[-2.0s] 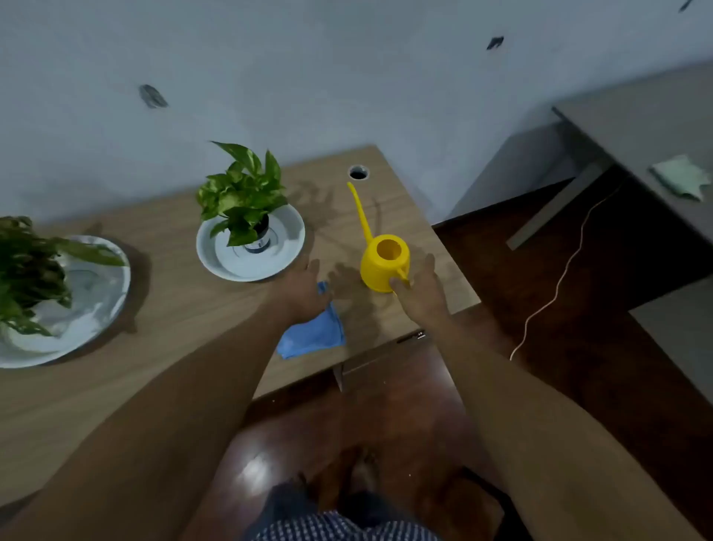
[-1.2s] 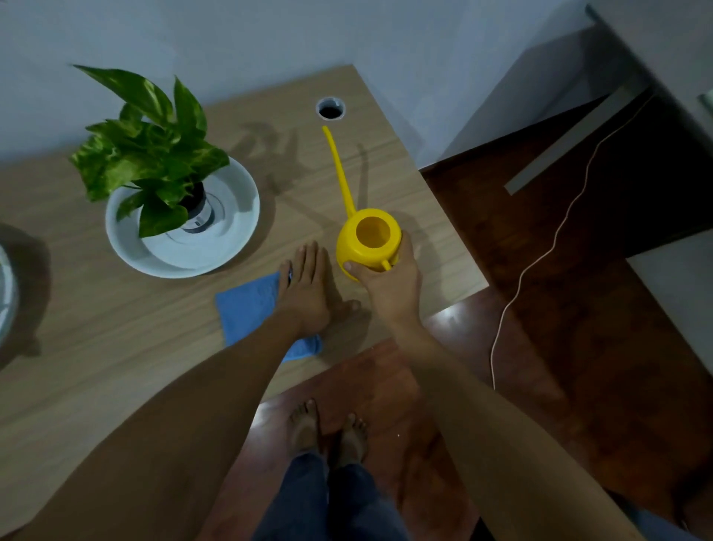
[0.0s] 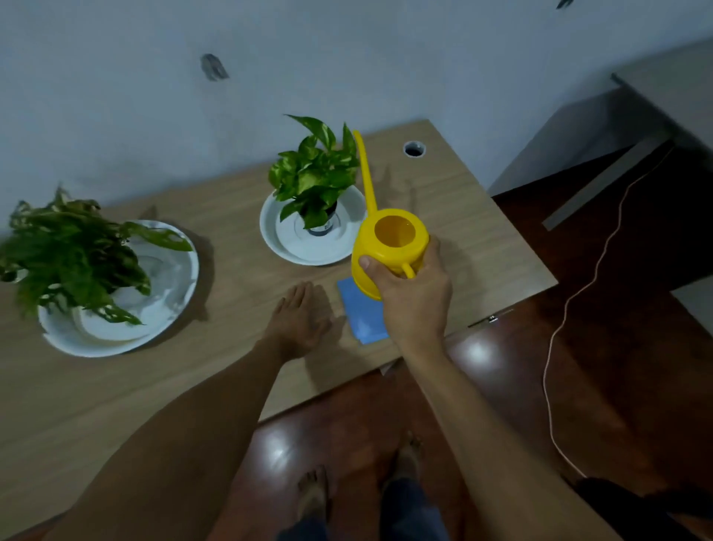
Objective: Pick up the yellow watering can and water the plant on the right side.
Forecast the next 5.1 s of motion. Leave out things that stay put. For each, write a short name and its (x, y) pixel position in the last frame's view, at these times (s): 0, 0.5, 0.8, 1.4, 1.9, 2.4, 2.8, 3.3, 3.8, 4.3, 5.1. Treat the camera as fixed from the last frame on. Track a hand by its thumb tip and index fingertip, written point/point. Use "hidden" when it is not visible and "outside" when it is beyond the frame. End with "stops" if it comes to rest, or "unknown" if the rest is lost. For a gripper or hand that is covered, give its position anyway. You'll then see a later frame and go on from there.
yellow watering can: (389, 250) (298, 278) (299, 278) (318, 268) (306, 266) (309, 261) (308, 268) (322, 269) (318, 269) (320, 278) (314, 262)
left hand: (334, 316)/(307, 286) (290, 334)/(276, 296) (294, 332)/(275, 302) stops
right hand: (365, 257)/(406, 238) (269, 279)/(316, 262) (275, 270)/(320, 260) (296, 249)/(347, 245) (278, 246)/(331, 242) (279, 240)/(334, 232) (279, 249)/(330, 233) (294, 248)/(345, 246) (289, 249)/(339, 245) (294, 260)/(339, 254) (284, 242)/(331, 223)

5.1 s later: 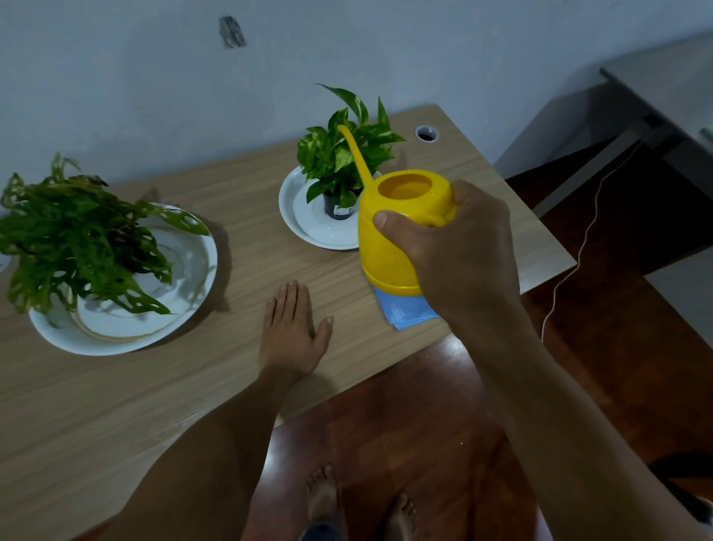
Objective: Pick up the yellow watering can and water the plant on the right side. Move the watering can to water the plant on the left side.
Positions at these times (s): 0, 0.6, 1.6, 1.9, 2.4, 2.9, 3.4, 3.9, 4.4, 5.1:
yellow watering can: (403, 229) (428, 251) (409, 255) (406, 249) (420, 242) (409, 227) (433, 242) (411, 227) (156, 306) (70, 340)
left hand: (325, 319)/(299, 289) (325, 319)/(299, 288) (326, 319)/(299, 288) (326, 319)/(299, 288) (326, 319)/(299, 288) (325, 318)/(299, 287) (326, 318)/(299, 288) (282, 339)/(251, 308) (170, 388)/(131, 365) (157, 400)/(116, 380)
right hand: (378, 204)/(417, 187) (404, 226)/(443, 219) (388, 230)/(424, 226) (382, 226)/(419, 223) (398, 217)/(437, 219) (387, 201)/(426, 190) (408, 214)/(449, 210) (388, 208)/(418, 180) (104, 295)/(163, 258) outside/(72, 284)

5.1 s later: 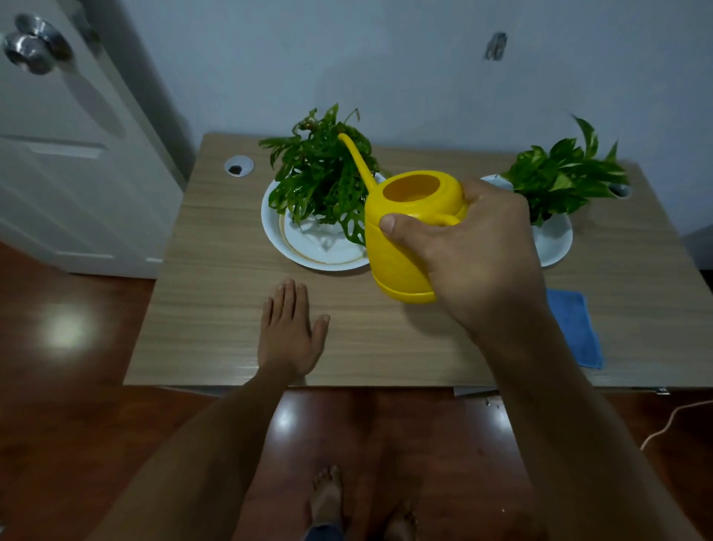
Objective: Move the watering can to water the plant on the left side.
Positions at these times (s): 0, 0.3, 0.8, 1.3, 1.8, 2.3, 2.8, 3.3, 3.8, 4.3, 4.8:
yellow watering can: (413, 232) (413, 213) (405, 214) (432, 246) (437, 222) (419, 218) (435, 234) (437, 238) (434, 211) (407, 201) (440, 206)
right hand: (385, 209)/(423, 195) (383, 184)/(423, 173) (379, 188)/(411, 174) (403, 229)/(436, 216) (407, 197)/(445, 182) (386, 196)/(419, 177) (400, 210)/(445, 209) (402, 213)/(453, 215) (404, 182)/(439, 179) (379, 169)/(424, 171) (410, 171)/(458, 173)

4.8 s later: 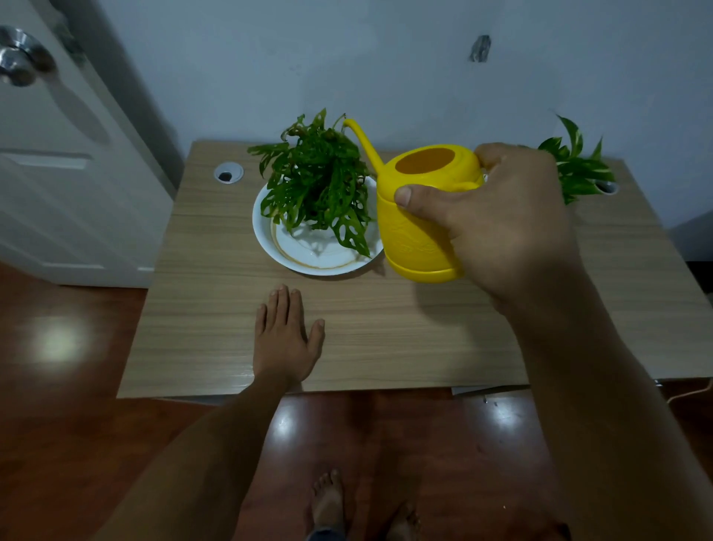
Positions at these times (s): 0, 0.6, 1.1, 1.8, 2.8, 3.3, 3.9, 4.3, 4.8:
yellow watering can: (428, 211) (407, 233) (429, 228) (410, 223) (426, 241) (414, 243) (513, 283) (618, 306) (658, 313)
left hand: (317, 321)/(290, 292) (317, 320)/(290, 293) (317, 321)/(290, 293) (317, 321)/(290, 293) (317, 321)/(290, 292) (318, 320)/(292, 292) (453, 331)/(423, 292) (581, 343)/(538, 301) (634, 337)/(607, 301)
right hand: (397, 178)/(445, 177) (373, 211)/(417, 207) (397, 201)/(443, 201) (383, 200)/(414, 185) (403, 222)/(440, 203) (407, 242)/(433, 219) (565, 308)/(593, 277) outside outside

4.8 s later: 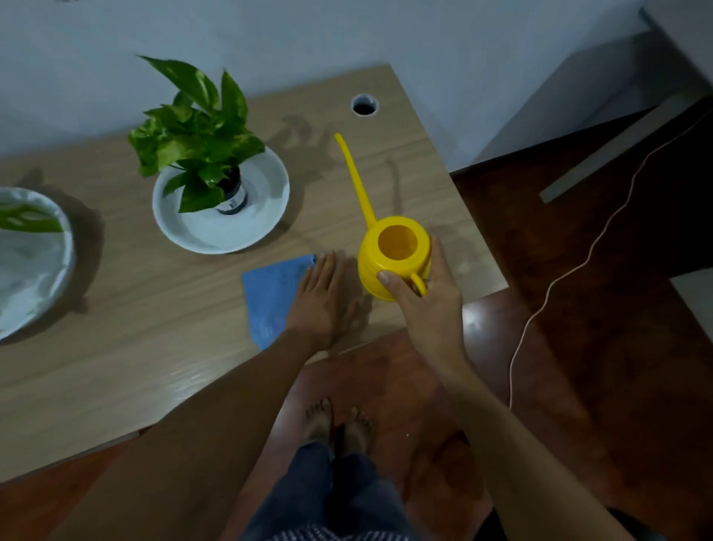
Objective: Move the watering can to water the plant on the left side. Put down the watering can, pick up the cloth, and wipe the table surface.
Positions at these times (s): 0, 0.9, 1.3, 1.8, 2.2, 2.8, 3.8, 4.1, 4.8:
yellow watering can: (394, 255) (399, 253) (411, 253) stops
blue cloth: (276, 299) (276, 299) (295, 298) (283, 304) (247, 305) (151, 340) (115, 311) (78, 345) (102, 305)
left hand: (358, 297)/(341, 260) (372, 285)/(352, 247) (293, 279)/(281, 264) (257, 291)/(242, 283) (242, 313)/(247, 300) (120, 336)/(115, 339) outside outside outside
right hand: (382, 269)/(418, 233) (388, 267)/(423, 233) (331, 272)/(333, 251) (303, 272)/(303, 260) (249, 305)/(256, 301) (171, 290)/(175, 289) (83, 337)/(98, 296) (29, 374)/(52, 329) (85, 320)/(89, 288)

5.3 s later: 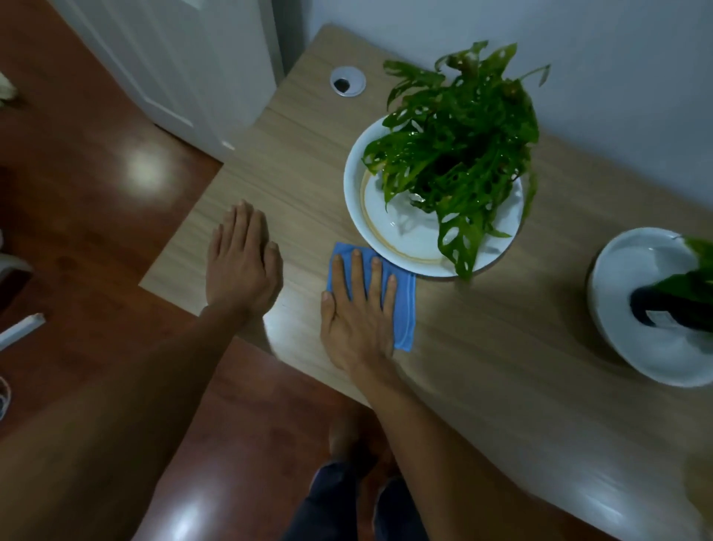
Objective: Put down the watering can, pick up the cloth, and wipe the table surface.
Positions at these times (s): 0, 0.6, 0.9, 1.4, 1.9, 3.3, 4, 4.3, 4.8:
blue cloth: (372, 296) (321, 194) (340, 142) (330, 155) (335, 136) (549, 245) (539, 286) (578, 223) (547, 189)
left hand: (269, 241)/(252, 208) (242, 224)/(229, 193) (242, 225)/(229, 195) (241, 222)/(227, 191) (240, 222)/(226, 190) (449, 346)/(437, 299) stops
right hand: (332, 292)/(347, 259) (285, 186)/(303, 156) (312, 129)/(337, 107) (307, 138)/(343, 120) (320, 131)/(353, 120) (518, 233)/(526, 206) (513, 274)/(524, 247) (559, 209)/(579, 193) (513, 188)/(510, 160)

